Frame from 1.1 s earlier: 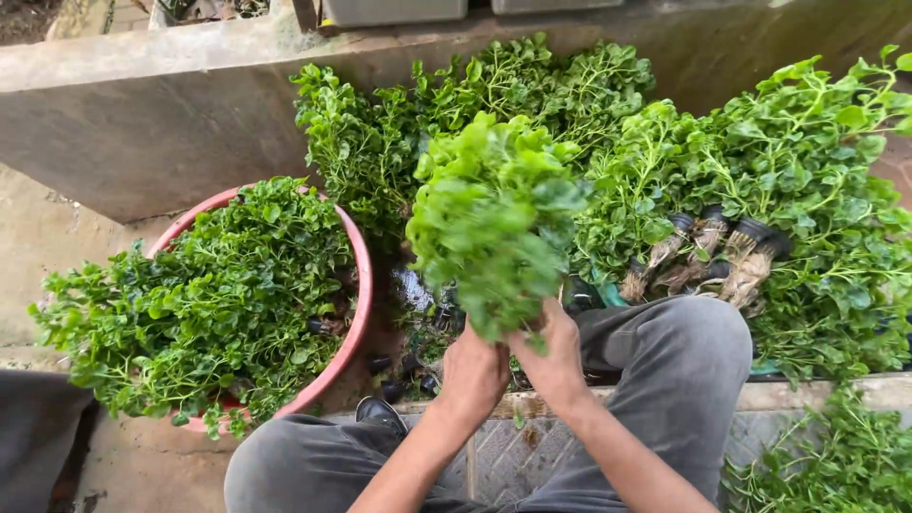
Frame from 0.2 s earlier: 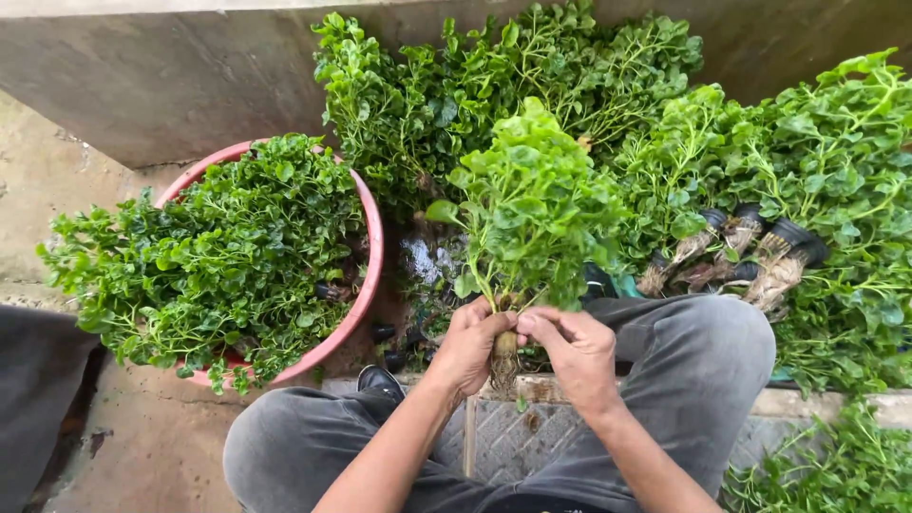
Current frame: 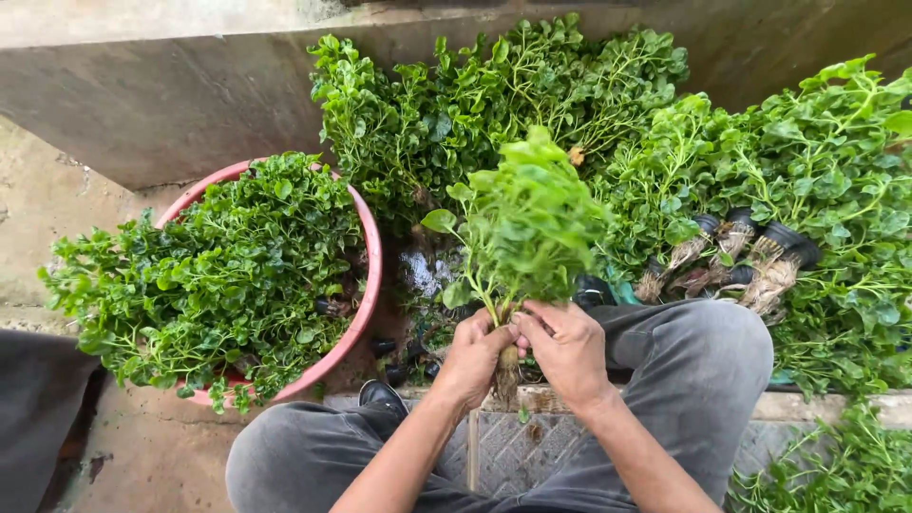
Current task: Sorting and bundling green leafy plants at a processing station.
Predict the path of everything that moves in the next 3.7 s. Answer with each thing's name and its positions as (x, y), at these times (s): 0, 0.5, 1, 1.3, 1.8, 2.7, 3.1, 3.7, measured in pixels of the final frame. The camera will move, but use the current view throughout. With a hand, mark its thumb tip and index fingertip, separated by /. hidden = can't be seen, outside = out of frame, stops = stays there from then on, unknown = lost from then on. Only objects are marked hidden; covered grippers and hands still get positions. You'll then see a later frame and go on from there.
bunch of leafy greens with roots: (524, 242) (499, 233) (517, 238) (507, 222) (506, 221) (670, 29) (622, 70) (554, 97)
left hand: (516, 326)/(523, 318) (509, 315)/(511, 298) (499, 315)/(497, 294) (496, 310)/(493, 283) (492, 313)/(483, 277) (410, 270)/(387, 234) (368, 279)/(345, 251) (160, 334)/(121, 320)
right hand: (523, 316)/(521, 303) (513, 322)/(508, 314) (498, 324)/(495, 316) (523, 334)/(524, 319) (508, 323)/(502, 309) (598, 48)/(612, 60) (560, 121)/(590, 119) (484, 198)/(485, 197)

